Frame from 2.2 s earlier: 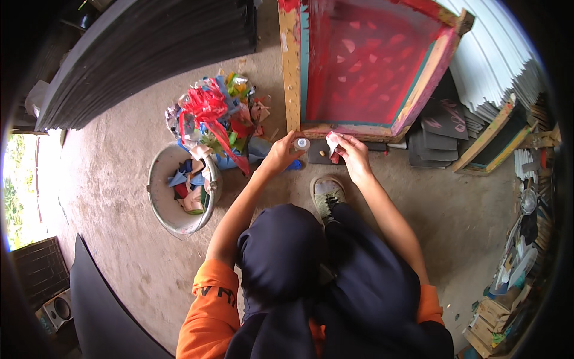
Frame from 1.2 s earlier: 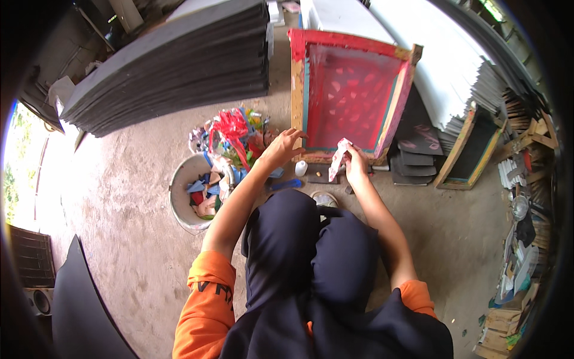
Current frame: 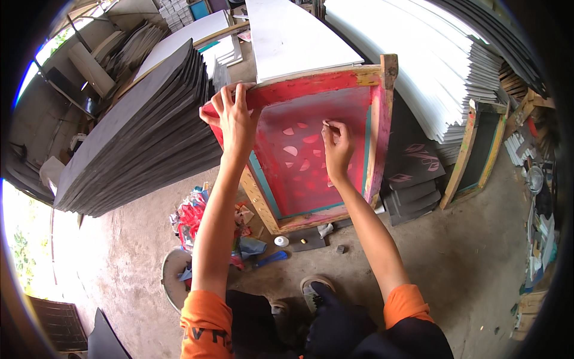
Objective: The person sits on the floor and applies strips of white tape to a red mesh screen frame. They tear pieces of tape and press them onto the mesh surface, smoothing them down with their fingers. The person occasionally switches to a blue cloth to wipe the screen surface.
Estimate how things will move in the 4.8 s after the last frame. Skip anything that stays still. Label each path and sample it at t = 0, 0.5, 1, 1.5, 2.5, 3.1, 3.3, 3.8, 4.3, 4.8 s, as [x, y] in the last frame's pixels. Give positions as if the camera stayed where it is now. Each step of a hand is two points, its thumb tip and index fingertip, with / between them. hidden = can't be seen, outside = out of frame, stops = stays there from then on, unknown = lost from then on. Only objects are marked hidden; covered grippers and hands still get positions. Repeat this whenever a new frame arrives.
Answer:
red-stained white cloth strip: [327, 127] [322, 134] [322, 136] [319, 139] [323, 154] [318, 167] [319, 164] [308, 151] [320, 154] [317, 153]
left hand: [257, 110]/[246, 88] [259, 122]/[251, 98] stops
right hand: [326, 128]/[328, 125] [318, 135]/[317, 131] [320, 138]/[318, 133] [316, 142]/[314, 136] [321, 143]/[316, 134] [319, 148]/[313, 142] [321, 146]/[314, 140] [309, 131]/[305, 127] [319, 126]/[317, 120] [312, 143]/[308, 137]

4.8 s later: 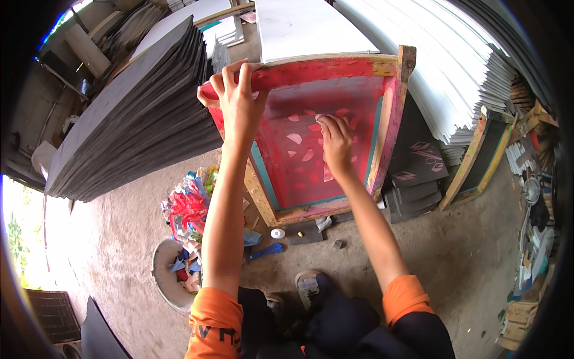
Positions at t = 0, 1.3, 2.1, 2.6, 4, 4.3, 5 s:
red-stained white cloth strip: [324, 144] [307, 218] [312, 205] [335, 115] [312, 139] [313, 146] [327, 143]
left hand: [264, 91]/[254, 67] [304, 221]/[301, 218] [316, 200]/[314, 180] [263, 93]/[261, 65] [266, 101]/[264, 77] [264, 102]/[262, 78] [260, 99]/[260, 72]
right hand: [319, 133]/[315, 126] [311, 219]/[312, 214] [326, 200]/[321, 194] [334, 113]/[336, 107] [310, 157]/[309, 137] [306, 161]/[306, 141] [328, 151]/[328, 133]

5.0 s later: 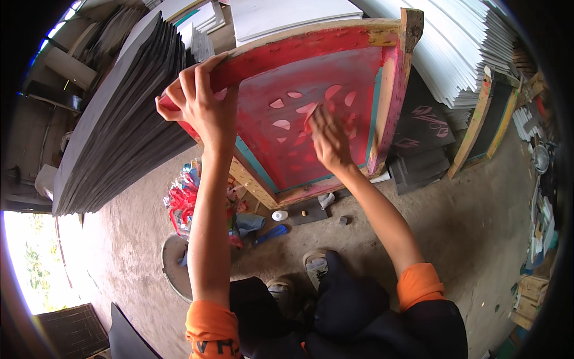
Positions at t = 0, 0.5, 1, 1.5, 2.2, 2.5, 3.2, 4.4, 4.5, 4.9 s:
red-stained white cloth strip: [315, 118] [307, 123] [305, 121] [329, 98] [322, 122] [307, 123] [210, 207] [227, 196] [251, 189] [289, 220]
left hand: [230, 85]/[221, 57] [232, 84]/[220, 62] [231, 84]/[220, 60] [227, 81]/[217, 58] [238, 72]/[221, 50] [246, 87]/[224, 49] [177, 209]/[177, 174] [209, 207]/[225, 206] [223, 196]/[244, 198] [266, 225]/[277, 223]
right hand: [317, 127]/[314, 108] [314, 133]/[303, 118] [312, 129]/[301, 115] [316, 114]/[322, 93] [303, 141]/[308, 119] [308, 137]/[302, 118] [195, 197]/[189, 177] [237, 181]/[237, 170] [265, 172]/[264, 162] [327, 196]/[334, 170]

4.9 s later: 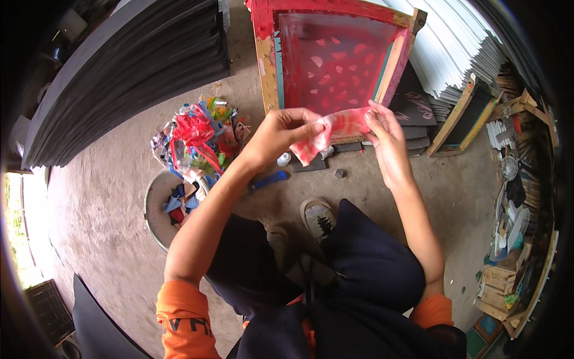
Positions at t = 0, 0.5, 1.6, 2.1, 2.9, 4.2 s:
small white plastic bottle: [284, 159] [284, 159] [292, 158] [307, 155] [324, 154] [283, 160]
red-stained white cloth strip: [334, 130] [323, 141] [311, 154] [316, 155] [326, 161] [314, 155]
left hand: [323, 125]/[325, 130] [331, 129]/[340, 116] [294, 166]/[291, 152] [304, 165]/[301, 151] [318, 163]/[316, 148] [285, 169]/[285, 153]
right hand: [369, 113]/[369, 101] [334, 133]/[326, 129] [314, 148]/[312, 146] [318, 151]/[312, 148] [330, 153]/[327, 151] [323, 152]/[316, 151]

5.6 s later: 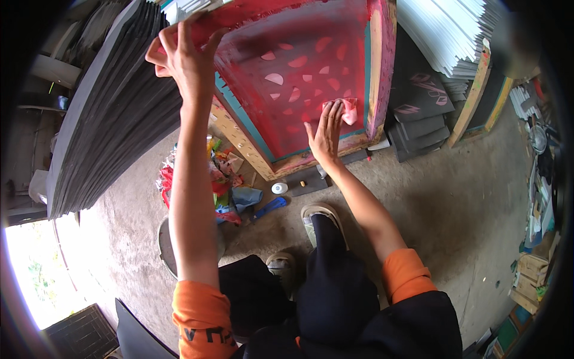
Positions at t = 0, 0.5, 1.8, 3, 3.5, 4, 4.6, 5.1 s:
red-stained white cloth strip: [345, 109] [324, 119] [338, 118] [353, 115] [333, 120] [339, 121] [329, 125] [331, 123]
left hand: [220, 33]/[201, 16] [228, 46]/[202, 25] [216, 53]/[195, 28] [221, 89]/[188, 59] [256, 141]/[215, 128] [253, 145]/[217, 130] [252, 145]/[226, 125] [253, 144]/[227, 123]
right hand: [304, 127]/[322, 105] [288, 143]/[308, 117] [309, 137]/[327, 113] [314, 131]/[337, 110] [297, 142]/[319, 120] [311, 151]/[323, 125] [311, 153]/[315, 128] [317, 154]/[318, 129]

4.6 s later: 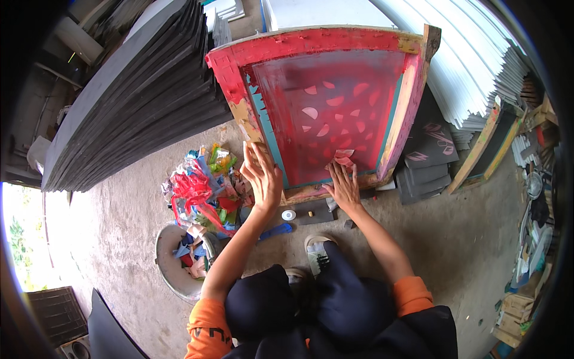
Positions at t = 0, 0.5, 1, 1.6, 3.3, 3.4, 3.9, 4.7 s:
red-stained white cloth strip: [343, 160] [346, 159] [335, 144] [315, 149] [350, 156] [350, 161] [347, 165] [362, 157]
left hand: [271, 168]/[252, 144] [272, 167]/[254, 143] [273, 168]/[252, 143] [272, 168]/[254, 143] [270, 166]/[269, 144] stops
right hand: [322, 184]/[330, 161] [327, 186]/[332, 163] [312, 173]/[319, 150] [303, 181]/[303, 159] [316, 164]/[343, 147] [315, 170]/[340, 153] [311, 175]/[334, 159] [329, 157]/[358, 147]

